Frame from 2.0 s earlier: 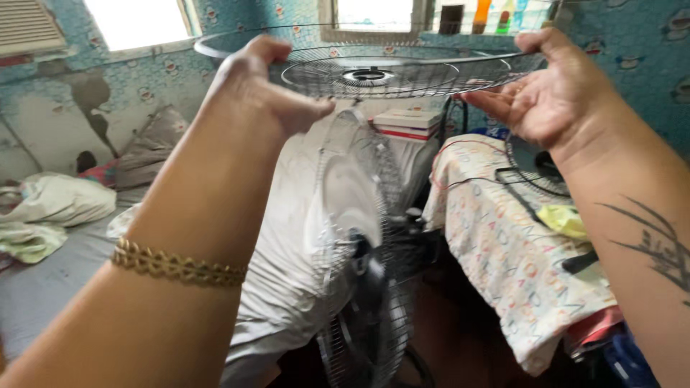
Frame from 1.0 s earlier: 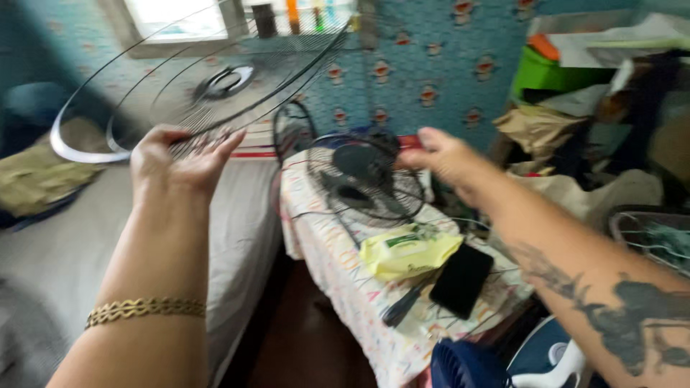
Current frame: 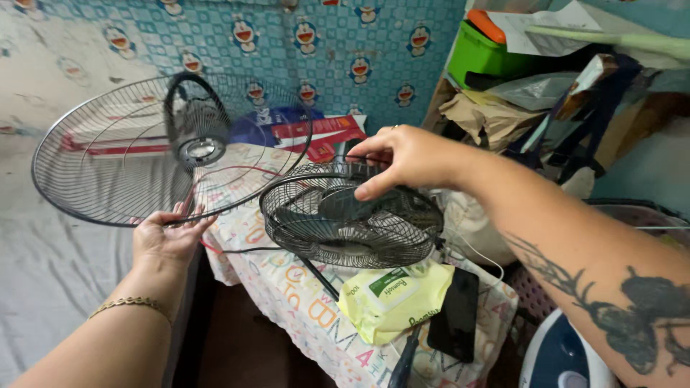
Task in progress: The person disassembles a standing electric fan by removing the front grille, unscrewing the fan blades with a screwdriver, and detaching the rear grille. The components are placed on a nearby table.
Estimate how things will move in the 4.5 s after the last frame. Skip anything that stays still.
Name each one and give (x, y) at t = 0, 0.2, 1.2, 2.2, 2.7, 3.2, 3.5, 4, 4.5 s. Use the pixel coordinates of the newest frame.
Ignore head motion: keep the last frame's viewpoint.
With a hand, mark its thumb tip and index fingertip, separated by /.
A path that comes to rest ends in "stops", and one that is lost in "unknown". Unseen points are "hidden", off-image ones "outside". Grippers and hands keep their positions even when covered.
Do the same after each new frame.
large round wire fan grille: (189, 149) (205, 159) (249, 161) (198, 234) stops
small black desk fan: (350, 213) (365, 208) (348, 211) (320, 304) stops
left hand: (177, 219)/(185, 203) (196, 226)/(203, 215) (246, 231)/(249, 229) (102, 174)/(145, 159) unknown
right hand: (362, 199)/(352, 161) (384, 183)/(369, 150) (380, 193)/(349, 161) (377, 191)/(361, 116) (601, 282)/(363, 230) unknown

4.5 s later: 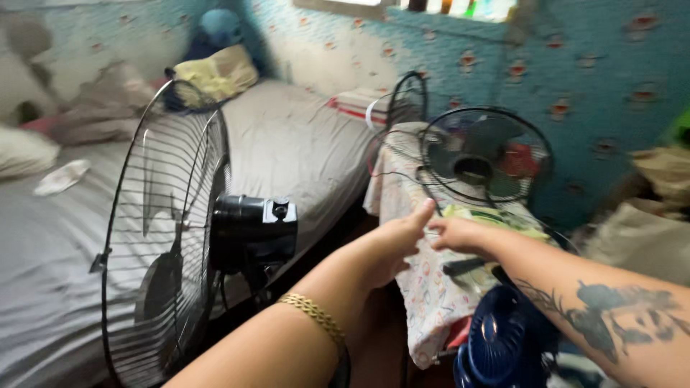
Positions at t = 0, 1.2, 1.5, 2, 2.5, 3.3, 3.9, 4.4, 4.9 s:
blue-handled screwdriver: (466, 266) (522, 180) (514, 78) (259, 42) (288, 23) (205, 62) (134, 95) (166, 47) (43, 125)
translucent white fan blades: (162, 253) (162, 253) (162, 253) (162, 253) (162, 253) (160, 206) (189, 222) (204, 222) (182, 213)
left hand: (429, 202)/(426, 224) (443, 196)/(444, 202) (379, 175)/(373, 134) (39, 155)/(53, 142) (139, 154)/(149, 140) (174, 205)/(185, 196) (185, 259)/(196, 242) (184, 225)/(199, 233) (180, 212)/(197, 220)
right hand: (435, 248)/(428, 229) (546, 189)/(520, 168) (509, 99)/(492, 75) (330, 63)/(321, 47) (327, 26)/(326, 19) unknown

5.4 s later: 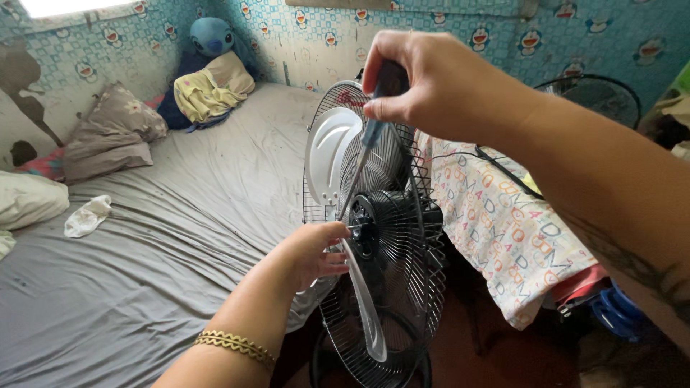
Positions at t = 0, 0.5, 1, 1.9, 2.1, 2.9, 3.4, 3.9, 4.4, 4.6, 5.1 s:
blue-handled screwdriver: (370, 138) (366, 147) (366, 161) (377, 169) (378, 167) (379, 165) (380, 164) (378, 164) (365, 145) (358, 145) (358, 151)
left hand: (348, 231)/(344, 234) (349, 229)/(348, 232) (352, 227)/(349, 231) (347, 224)/(344, 230) (346, 224)/(344, 230) (346, 225)/(343, 231) (346, 227)/(343, 231) (346, 226)/(342, 231) (331, 219)/(325, 238) (329, 226)/(332, 239) (335, 223)/(339, 221)
right hand: (369, 115)/(377, 87) (365, 124)/(373, 99) (370, 140)/(376, 115) (385, 143)/(400, 121) (386, 141)/(399, 120) (387, 137)/(400, 118) (388, 135)/(403, 117) (385, 140)/(398, 119) (354, 108)/(380, 89) (350, 111)/(371, 90) (361, 140)/(385, 124)

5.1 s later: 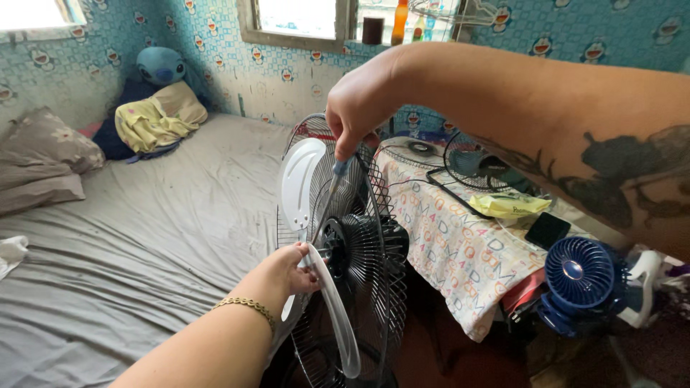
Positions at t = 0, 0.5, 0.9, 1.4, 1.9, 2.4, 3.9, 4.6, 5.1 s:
blue-handled screwdriver: (337, 172) (347, 172) (348, 176) (351, 172) (354, 163) stops
right hand: (341, 162)/(360, 149) (356, 161)/(358, 158) (366, 168)/(361, 167) (355, 157)/(351, 150) (339, 135)/(356, 101) (339, 144)/(330, 127) (357, 116)/(340, 90) (367, 129)/(362, 125) (361, 131)/(362, 124)

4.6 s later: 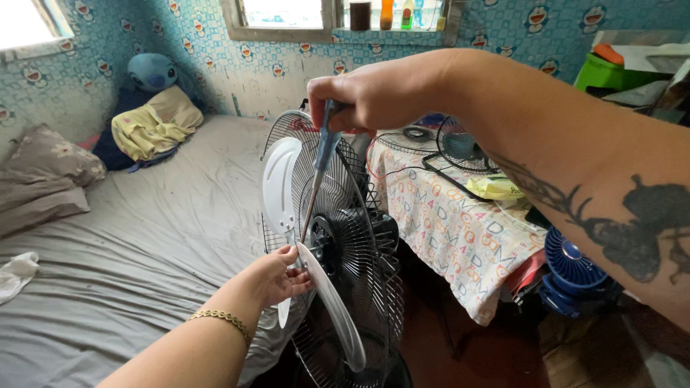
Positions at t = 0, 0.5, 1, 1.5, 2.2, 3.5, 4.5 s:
blue-handled screwdriver: (321, 164) (321, 166) (319, 164) (316, 164) (316, 163) (305, 169) (314, 169)
right hand: (326, 132)/(324, 127) (322, 134)/(325, 125) (307, 125)/(307, 116) (312, 125)/(323, 101) (300, 119)/(321, 110) (301, 139)/(293, 106) (310, 123)/(307, 115)

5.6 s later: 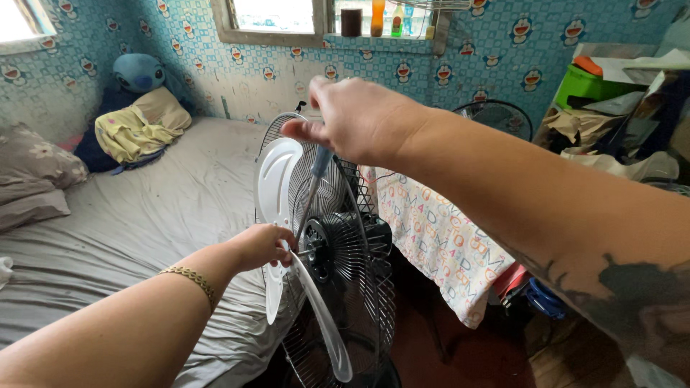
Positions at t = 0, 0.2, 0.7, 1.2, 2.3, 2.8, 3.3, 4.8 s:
right hand: (296, 134)/(317, 109) (314, 140)/(310, 133) (311, 138)/(313, 123) (297, 133)/(318, 90) (310, 149)/(315, 126) (328, 159)/(313, 150) (314, 148)/(313, 137) (326, 163)/(311, 157)

